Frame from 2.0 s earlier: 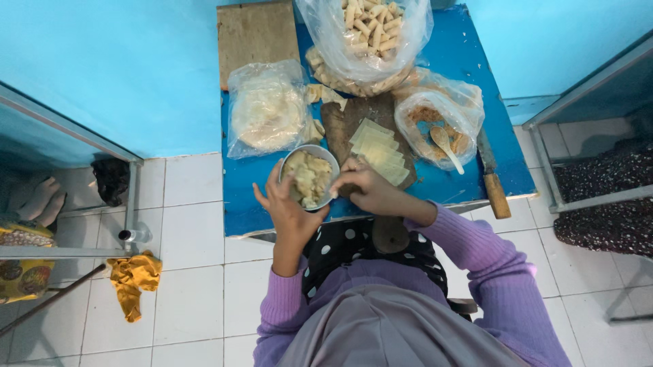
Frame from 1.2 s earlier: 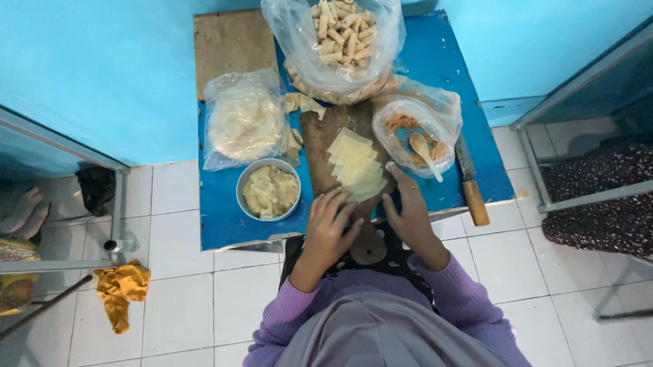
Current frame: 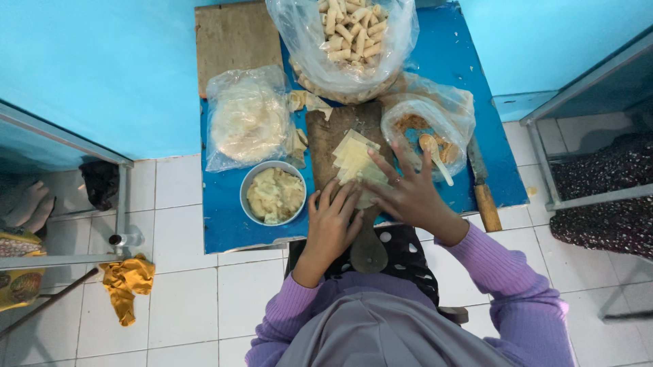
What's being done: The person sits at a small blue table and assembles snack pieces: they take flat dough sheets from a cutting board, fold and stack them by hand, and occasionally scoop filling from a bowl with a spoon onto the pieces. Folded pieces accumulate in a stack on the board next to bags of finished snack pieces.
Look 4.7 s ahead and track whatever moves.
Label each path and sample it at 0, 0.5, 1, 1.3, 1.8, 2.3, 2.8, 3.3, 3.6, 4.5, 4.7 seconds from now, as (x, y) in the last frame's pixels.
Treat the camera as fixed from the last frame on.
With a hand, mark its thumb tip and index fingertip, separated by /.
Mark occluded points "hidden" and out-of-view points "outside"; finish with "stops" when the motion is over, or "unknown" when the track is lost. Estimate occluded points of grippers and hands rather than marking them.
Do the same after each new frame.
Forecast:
white plastic spoon: (437, 159) (437, 159) (437, 159) (437, 159) (437, 159) (436, 157) (460, 158) (444, 167) (448, 161) (374, 188) (375, 188)
left hand: (360, 214)/(358, 189) (358, 209)/(358, 196) (361, 209)/(361, 194) (364, 209)/(363, 192) (362, 205)/(361, 189) (358, 206)/(346, 198) (354, 207)/(343, 201) (353, 206)/(342, 196) (350, 200)/(344, 195) (351, 196)/(340, 187) (351, 196)/(340, 189)
right hand: (372, 201)/(363, 182) (373, 186)/(362, 164) (369, 171)/(357, 149) (367, 158)/(356, 137) (375, 145)/(369, 119) (438, 168)/(453, 150) (468, 166)/(478, 145) (456, 173)/(466, 157) (462, 167)/(480, 151) (405, 193)/(415, 177) (407, 194)/(413, 187)

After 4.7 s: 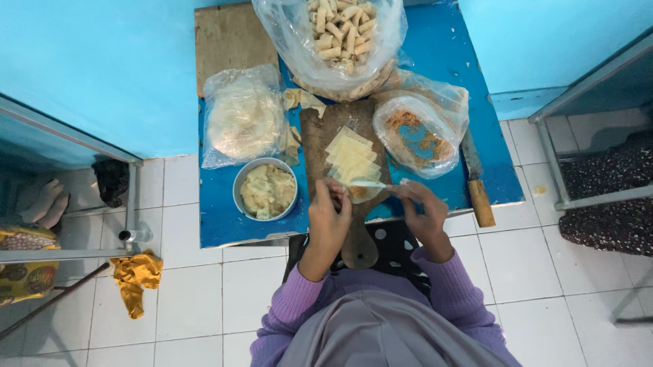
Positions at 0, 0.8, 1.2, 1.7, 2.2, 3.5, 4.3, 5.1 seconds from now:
white plastic spoon: (369, 185) (430, 156) stops
thin pale dough wrapper: (363, 189) (364, 187) (362, 182) (361, 184) (361, 184) (355, 173) (351, 164) outside
left hand: (347, 193)/(336, 186) (359, 197)/(359, 188) (360, 200)/(361, 187) (360, 203)/(361, 188) (358, 200)/(360, 190) (350, 187)/(352, 186) (350, 177)/(341, 156) (355, 185)/(342, 165)
right hand: (403, 191)/(407, 184) (381, 190)/(391, 169) (375, 192)/(381, 171) (375, 200)/(373, 182) (373, 198)/(373, 175) (368, 187)/(356, 160) (363, 166)/(372, 145) (410, 97)/(447, 48)

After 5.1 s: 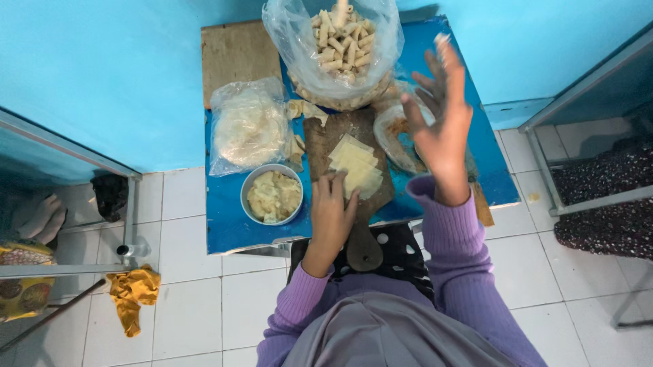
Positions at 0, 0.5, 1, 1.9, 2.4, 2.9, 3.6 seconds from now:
white plastic spoon: (427, 159) (425, 158) (425, 133) (436, 154) (370, 185) (394, 175) (369, 190)
left hand: (357, 191)/(344, 172) (351, 196)/(338, 190) (352, 191)/(343, 187) (346, 198)/(338, 186) (345, 192)/(338, 184) (346, 191)/(341, 186) (343, 196)/(335, 177)
right hand: (409, 104)/(443, 57) (429, 172)/(440, 159) (422, 142)/(431, 122) (460, 159)/(475, 144) (404, 194)/(413, 179) (428, 180)/(437, 164) (401, 194)/(413, 179)

